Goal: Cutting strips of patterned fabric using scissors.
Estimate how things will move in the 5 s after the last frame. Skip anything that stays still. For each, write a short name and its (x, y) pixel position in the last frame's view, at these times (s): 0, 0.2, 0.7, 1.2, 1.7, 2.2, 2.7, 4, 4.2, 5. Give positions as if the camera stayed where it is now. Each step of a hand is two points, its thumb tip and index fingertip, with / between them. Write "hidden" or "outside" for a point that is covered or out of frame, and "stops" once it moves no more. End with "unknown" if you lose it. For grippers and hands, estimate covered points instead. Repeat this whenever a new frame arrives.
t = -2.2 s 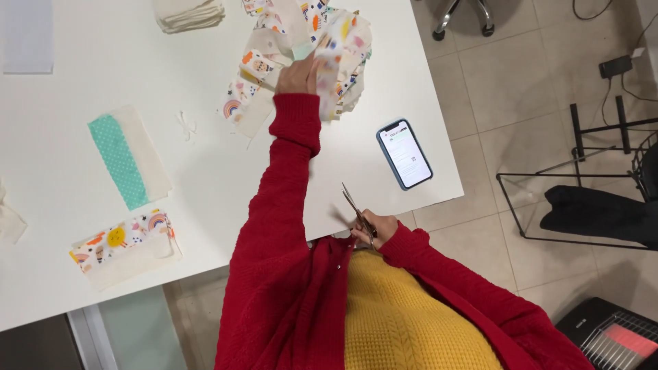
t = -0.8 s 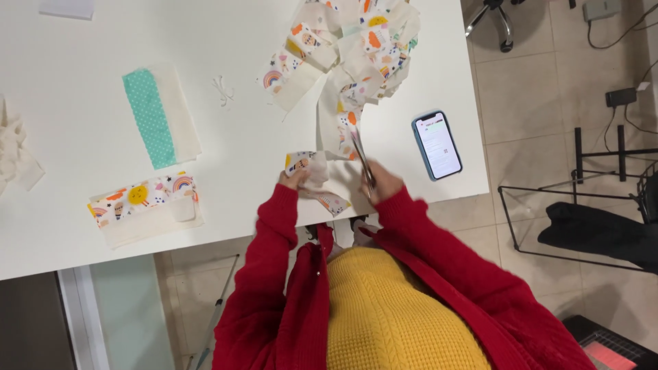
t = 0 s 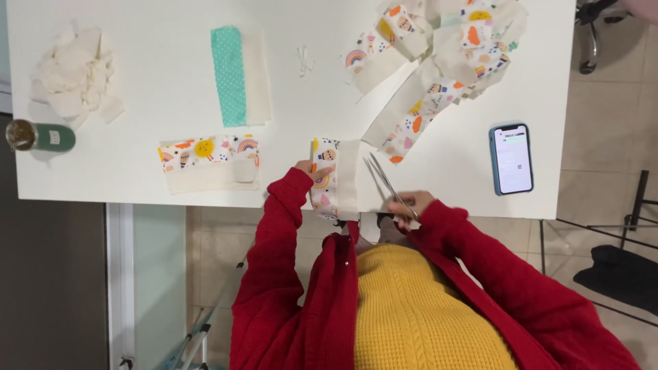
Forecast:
metal scissors: (392, 190) (379, 168) (384, 159) (395, 138) (359, 137) (406, 155) (392, 158) (386, 186) (366, 196) (406, 128)
rainbow-print fabric strip: (335, 179) (335, 179) (329, 178) (333, 175) (325, 169) (338, 171) (332, 174) (195, 158) stops
fabric strip with orange cloud print: (404, 118) (404, 118) (404, 118) (404, 118) (404, 118) (404, 118) (404, 118) (402, 136) (365, 149) (373, 142)
left hand: (332, 171)/(321, 176) (331, 173)/(321, 179) (324, 167)/(322, 172) (307, 183)/(313, 189) (306, 179)/(294, 171) (353, 182)/(351, 171) (319, 155)/(308, 148) (338, 152)/(328, 131) (374, 133)/(365, 109) (382, 120)/(377, 121)
right hand: (390, 207)/(390, 210) (375, 188)/(378, 189) (378, 180)/(384, 180) (382, 159)/(385, 153) (350, 167)/(356, 160) (386, 174)/(397, 171) (370, 177)/(384, 168) (397, 172)/(392, 173) (359, 208)/(361, 191) (405, 151)/(408, 151)

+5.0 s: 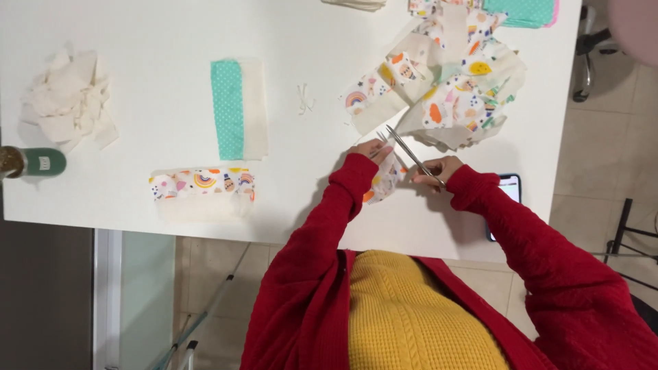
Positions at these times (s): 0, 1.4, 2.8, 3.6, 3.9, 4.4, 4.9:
metal scissors: (415, 159) (443, 213) (255, 151) (489, 190) (551, 168) (536, 119) (503, 156)
fabric strip with orange cloud print: (385, 177) (388, 196) (203, 192) stops
fabric strip with sun and cloud print: (465, 84) (465, 84) (465, 84) (493, 57) outside (336, 142) (334, 181)
fabric strip with sun at one end: hidden hidden hidden hidden hidden (452, 126) (415, 161)
bunch of chained patterned fabric strips: (452, 80) (452, 80) (452, 80) (481, 88) (605, 129) (481, 82) (471, 90)
left hand: (391, 149)/(385, 148) (337, 182)/(336, 173) (178, 180)/(152, 164) (461, 50)/(451, 51) outside (285, 163)/(282, 131) (288, 200)/(299, 188)
right hand: (414, 182)/(416, 182) (438, 229)/(436, 222) (256, 173)/(265, 159) (459, 202)/(469, 197) (501, 171)/(521, 162) (531, 117)/(522, 116) (467, 190)/(494, 161)

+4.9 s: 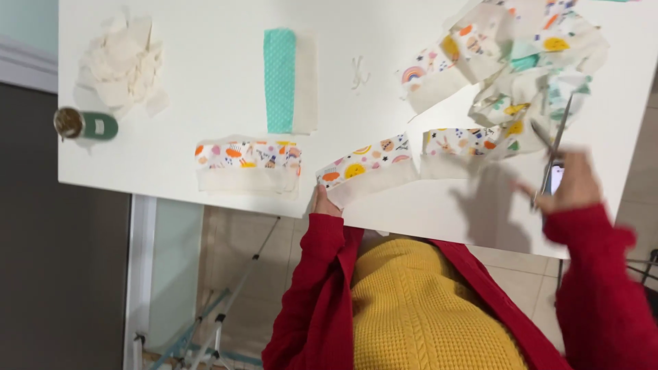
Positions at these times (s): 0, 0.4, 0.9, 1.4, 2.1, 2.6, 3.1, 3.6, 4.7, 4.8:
metal scissors: (553, 154) (442, 221) (436, 204) (430, 204) (469, 151) (384, 146) (294, 132) (476, 186) (448, 174) (450, 175)
fabric strip with sun and cloud print: (367, 170) (373, 178) (372, 172) (365, 169) (386, 174) (324, 172) (254, 166) (244, 173) stops
fabric strip with sun at one end: (465, 151) (465, 151) (465, 151) (465, 151) (465, 151) (465, 151) (465, 151) (465, 151) (384, 163) (382, 163)
left hand: (320, 185)/(331, 174) (342, 213)/(335, 181) (327, 205)/(333, 180) (335, 187)/(327, 175) (358, 221)/(363, 225) (289, 168)/(288, 159) (213, 160)/(202, 152) (415, 169)/(394, 145) (358, 198)/(349, 190) (357, 198)/(349, 190)
right hand: (509, 188)/(542, 159) (440, 240)/(442, 246) (428, 225)/(430, 229) (423, 226)/(430, 231) (443, 167)/(450, 164) (368, 178)/(376, 162) (292, 164)/(305, 149) (450, 204)/(461, 195) (440, 193)/(443, 192) (442, 195)/(446, 193)

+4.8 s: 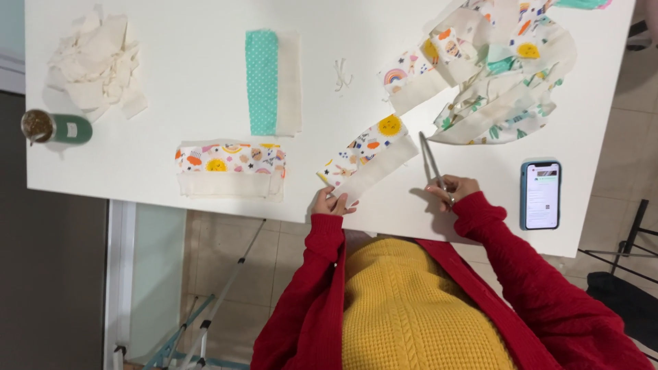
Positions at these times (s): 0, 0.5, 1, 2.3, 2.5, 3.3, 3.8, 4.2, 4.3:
metal scissors: (435, 170) (425, 186) (397, 229) (352, 217) (348, 209) (382, 212) (405, 159) (294, 133) (271, 132)
fabric strip with sun at one end: (368, 159) (369, 166) (376, 163) (380, 167) (378, 166) (396, 146) (386, 140) (255, 164) (232, 164)
left hand: (344, 195)/(336, 187) (323, 191)/(326, 186) (344, 197)/(344, 198) (342, 204)/(345, 207) (341, 204)/(344, 206) (339, 111)/(332, 103) (360, 166)/(353, 160) (226, 168)/(212, 153) (200, 164)/(184, 148)
right hand: (428, 189)/(431, 188) (418, 206)/(423, 204) (397, 246)/(402, 248) (350, 244)/(356, 245) (344, 233)/(349, 232) (375, 234)/(385, 238) (396, 167)/(393, 139) (301, 162)/(302, 145) (280, 163)/(280, 142)

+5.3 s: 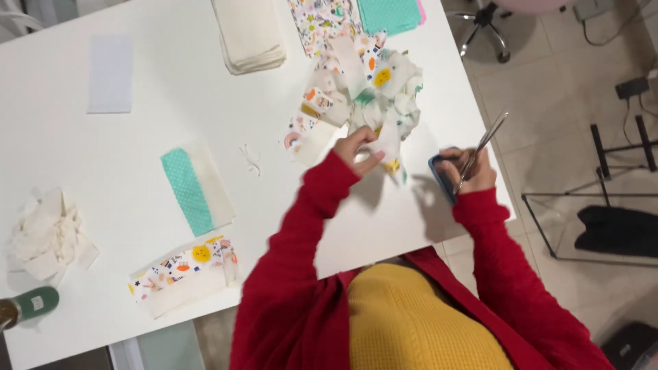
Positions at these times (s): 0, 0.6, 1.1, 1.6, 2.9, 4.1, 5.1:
metal scissors: (477, 151) (367, 113) (435, 112) (422, 226) (358, 268) (316, 274) (308, 262)
jungle-print strip with leopard and palms: (389, 152) (268, 242) (283, 224) (310, 233) (310, 236) (326, 220) (321, 217)
jungle-print strip with blue hippos: hidden (348, 138) (382, 140) (374, 176) stops
bunch of chained patterned fabric strips: (370, 95) (373, 87) (363, 99) (365, 111) stops
left hand: (380, 160)/(373, 146) (235, 244)/(250, 229) (268, 250)/(272, 247) (303, 273)/(298, 260) (279, 274)/(273, 271) (295, 257)/(293, 261) (292, 255)/(291, 257)
right hand: (442, 166)/(459, 162) (374, 124)/(364, 109) (434, 122)/(433, 113) (412, 229)/(415, 222) (367, 288)/(376, 284) (319, 294)/(330, 292) (309, 282)/(320, 279)

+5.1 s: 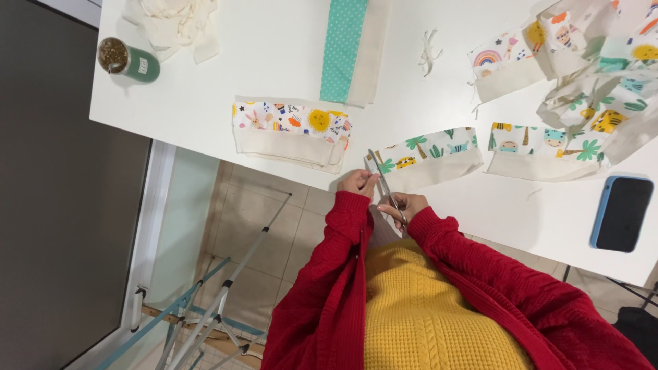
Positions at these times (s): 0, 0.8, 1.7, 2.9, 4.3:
metal scissors: (388, 190) (471, 197) (321, 113) (509, 204) (412, 199)
jungle-print strip with leopard and palms: (427, 157) (428, 155) (276, 134) (281, 126) (281, 126)
jungle-print strip with blue hippos: (542, 151) (542, 151) (542, 151) (438, 144) (453, 143)
small printed fabric offcut: (369, 162) (425, 78) stops
left hand: (376, 174)/(371, 175) (397, 145)/(385, 124) (252, 124)/(230, 105) (403, 198)/(406, 168) (385, 167)/(385, 155)
right hand: (379, 207)/(387, 212) (457, 212)/(460, 210) (321, 143)/(329, 135) (500, 219)/(500, 220) (410, 223)/(410, 225)

